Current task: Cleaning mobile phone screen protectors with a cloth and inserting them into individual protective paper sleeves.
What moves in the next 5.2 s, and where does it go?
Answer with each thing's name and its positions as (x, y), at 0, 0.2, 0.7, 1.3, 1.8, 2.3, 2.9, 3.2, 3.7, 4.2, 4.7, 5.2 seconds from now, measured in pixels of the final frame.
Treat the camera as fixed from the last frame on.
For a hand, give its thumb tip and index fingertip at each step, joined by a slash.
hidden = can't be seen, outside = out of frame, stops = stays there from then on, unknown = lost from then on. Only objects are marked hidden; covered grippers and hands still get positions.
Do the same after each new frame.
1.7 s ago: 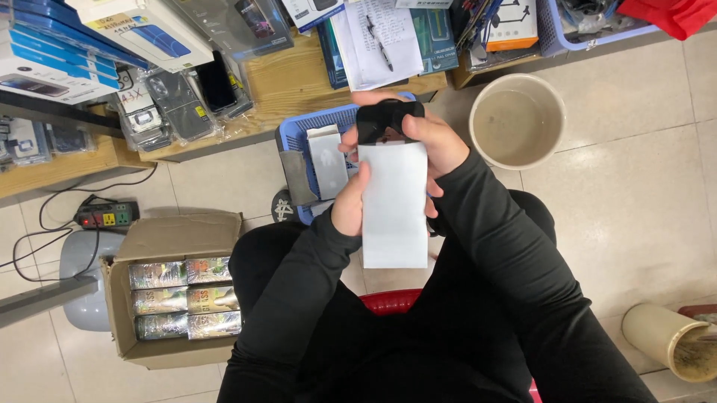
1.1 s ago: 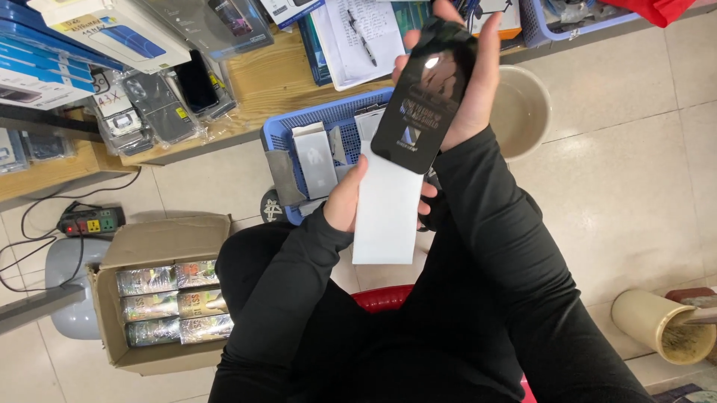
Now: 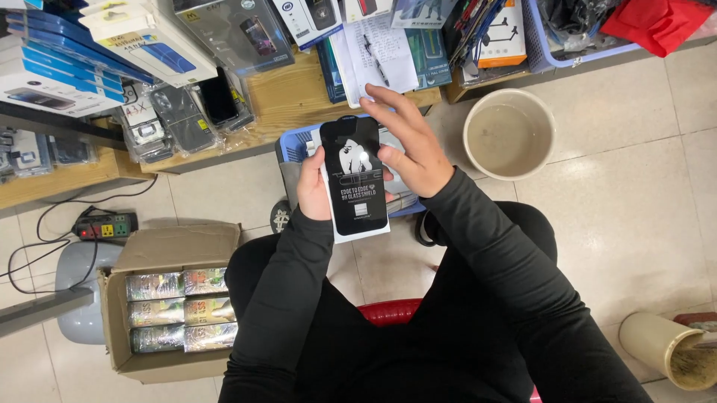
black glass screen protector: (354, 176) (346, 177) (291, 159) (356, 184) (309, 159) (364, 186) (345, 179) (341, 176) (319, 164) (287, 152) (281, 145) (271, 149)
white paper sleeve: (358, 233) (351, 235) (259, 157) (329, 207) (267, 124) (290, 162) (319, 209) (334, 233) (281, 118) (246, 104) (263, 144) (279, 158)
left hand: (324, 145)/(370, 138) (320, 149)/(351, 131) (240, 123)/(310, 110) (324, 145)/(374, 145) (258, 121)/(319, 109) (342, 167)/(340, 145) (310, 148)/(355, 135) (301, 149)/(357, 136) (272, 130)/(315, 108) (234, 128)/(283, 99) (222, 131)/(241, 98) (210, 135)/(234, 95)
right hand: (379, 149)/(362, 101) (359, 173)/(336, 122) (330, 272)/(294, 235) (378, 165)/(354, 110) (332, 254)/(295, 219) (372, 185)/(339, 133) (366, 174)/(340, 120) (371, 165)/(353, 105) (355, 171)/(330, 121) (350, 194)/(316, 153) (334, 250)/(300, 203) (347, 220)/(321, 169)

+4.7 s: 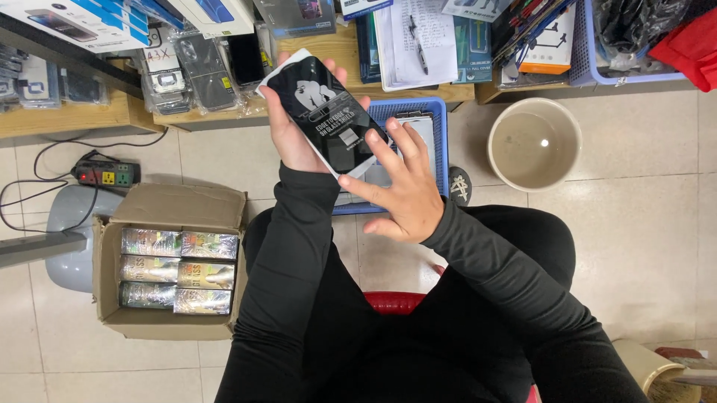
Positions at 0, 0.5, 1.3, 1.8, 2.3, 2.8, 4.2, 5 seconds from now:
black glass screen protector: (323, 116) (312, 119) (356, 130) (406, 179) (403, 151) (445, 132) (457, 131) (415, 125)
white paper sleeve: (305, 112) (318, 130) (329, 136) (386, 168) (386, 136) (358, 130) (367, 138) (408, 134)
left hand: (266, 91)/(290, 58) (252, 93)/(282, 53) (320, 94)/(343, 65) (411, 173)/(413, 103) (426, 171)/(388, 80) (349, 113)/(353, 97) (363, 110)/(375, 99) (416, 152)/(421, 102)
right hand: (369, 234)/(341, 180) (388, 205)/(369, 148) (376, 238)/(342, 190) (418, 198)/(388, 143) (405, 147)/(418, 75) (495, 87)/(445, 61) (518, 81)/(450, 66) (434, 142)/(459, 65)

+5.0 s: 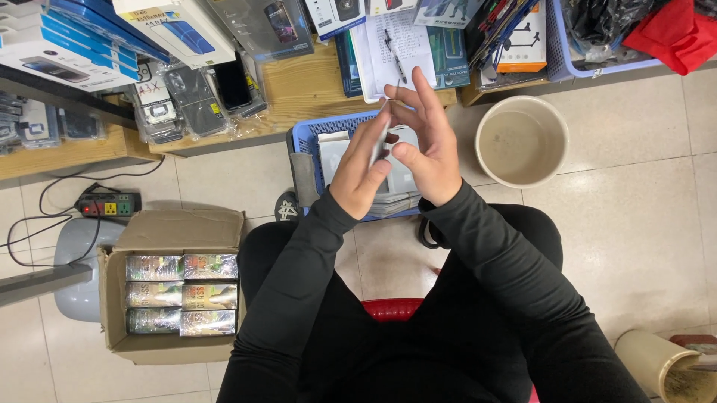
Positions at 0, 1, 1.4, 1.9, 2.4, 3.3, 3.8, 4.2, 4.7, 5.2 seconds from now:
black glass screen protector: (382, 134) (322, 129) (325, 129) (327, 124) (330, 123) (381, 153) (340, 126) (385, 158) (379, 152) (397, 146)
white paper sleeve: (378, 143) (322, 182) (323, 182) (320, 177) (345, 189) (362, 220) (347, 206) (366, 224) (363, 219) (381, 152)
left hand: (386, 160)/(388, 112) (294, 154)/(335, 107) (298, 154)/(341, 109) (303, 141)/(344, 102) (305, 123)/(353, 99) (354, 136)/(404, 145) (304, 117)/(358, 116) (362, 138)/(400, 157) (345, 139)/(400, 146) (387, 152)/(402, 129)
right hand: (399, 149)/(418, 74) (400, 136)/(370, 123) (397, 140)/(368, 127) (387, 143)/(366, 127) (386, 140)/(375, 114) (418, 137)/(399, 85) (345, 229)/(314, 187) (396, 167)/(372, 110) (416, 142)/(409, 77) (393, 126)/(409, 78)

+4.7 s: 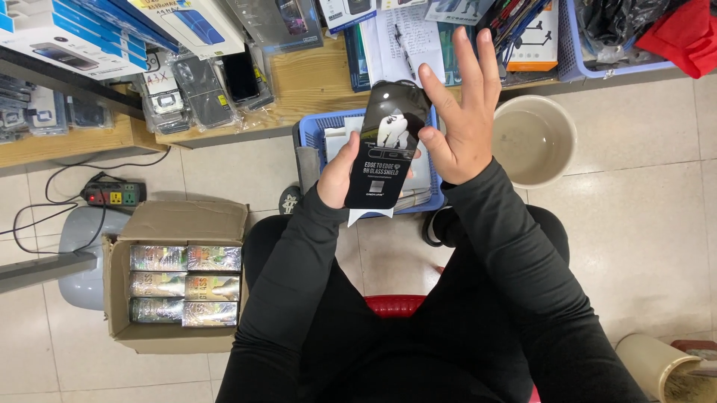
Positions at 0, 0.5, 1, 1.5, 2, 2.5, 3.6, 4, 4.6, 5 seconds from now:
black glass screen protector: (388, 146) (406, 140) (470, 95) (414, 120) hidden hidden hidden hidden hidden hidden
white paper sleeve: (370, 213) (389, 146) (389, 134) (394, 138) (378, 156) (338, 134) (383, 173) (340, 146) (344, 108) (339, 136)
left hand: (354, 131)/(408, 140) (396, 145)/(411, 124) (389, 136)/(369, 155) (395, 143)/(392, 141) (371, 121)/(374, 126) (286, 85)/(300, 82) (386, 127)/(383, 135) (320, 91)/(313, 124) (379, 122)/(310, 78) (363, 136)/(315, 110)
right hand: (427, 135)/(422, 69) (403, 119)/(420, 71) (539, 60)/(509, 47) (444, 82)/(469, 57) (386, 133)/(383, 104) (349, 187)/(354, 204) (393, 119)/(399, 134) (364, 160)/(377, 172) (376, 143)/(376, 147) (406, 167)/(416, 155)

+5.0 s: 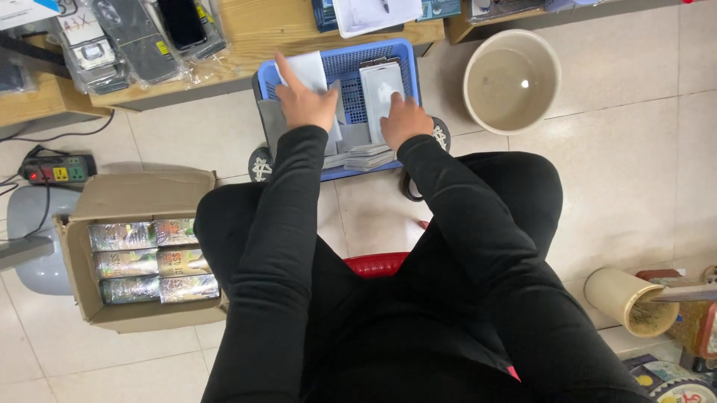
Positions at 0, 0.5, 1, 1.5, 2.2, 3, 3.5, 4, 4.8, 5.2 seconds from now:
white paper sleeve: (306, 84) (307, 91) (311, 98) (311, 108) stops
black glass screen protector: hidden hidden hidden hidden hidden (294, 13) (376, 49) (457, 62) (400, 120) (374, 119)
white paper sleeve: (383, 98) (383, 98) (378, 79) (374, 110) (260, 107) (301, 34) hidden hidden hidden hidden
left hand: (334, 84)/(276, 53) (331, 118)/(293, 88) (335, 123)/(296, 95) (348, 100)/(341, 100) (232, 29)/(332, 26) (249, 38)/(360, 38) (339, 78)/(410, 80) (391, 128)/(456, 138) (364, 95)/(429, 105) (332, 88)/(407, 84)
right hand: (385, 117)/(395, 103) (375, 126)/(403, 97) (379, 128)/(405, 93) (378, 109)/(387, 103) (326, 101)/(324, 123) (343, 138)/(335, 130) (432, 27)/(374, 4) outside (454, 26)/(383, 35) (449, 52)/outside

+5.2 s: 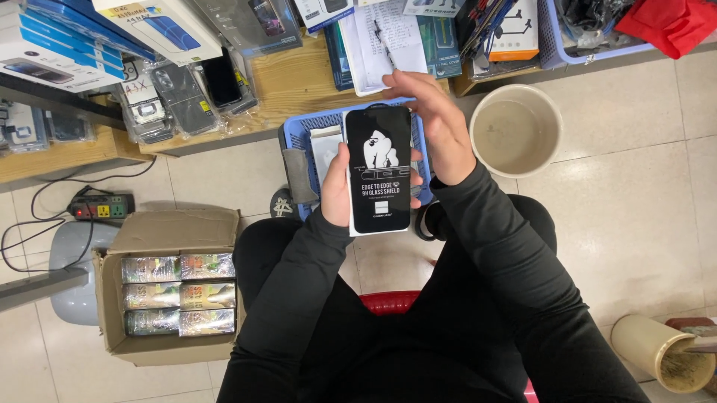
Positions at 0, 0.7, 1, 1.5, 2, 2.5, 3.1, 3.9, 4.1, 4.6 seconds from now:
black glass screen protector: (379, 168) (345, 153) (301, 137) (350, 154) (365, 163) (310, 137) (373, 164) (345, 143) (370, 155) (372, 162)
white paper sleeve: (354, 218) (319, 177) (277, 152) (322, 171) (333, 171) (272, 117) (344, 159) (308, 107) (347, 110) (361, 117)
left hand: (343, 143)/(407, 138) (307, 129)/(362, 112) (252, 116)/(322, 107) (308, 125)/(372, 118) (327, 134)/(386, 143) (262, 113)/(333, 109) (343, 130)/(398, 140) (293, 129)/(345, 122) (337, 132)/(362, 121) (351, 135)/(379, 116)
right hand: (433, 120)/(395, 76) (370, 194)/(338, 144) (341, 247)/(307, 204) (373, 190)/(338, 145) (402, 155)/(388, 89) (333, 249)/(301, 208) (393, 157)/(367, 103) (340, 211)/(311, 172) (360, 186)/(333, 137) (374, 160)/(367, 93)

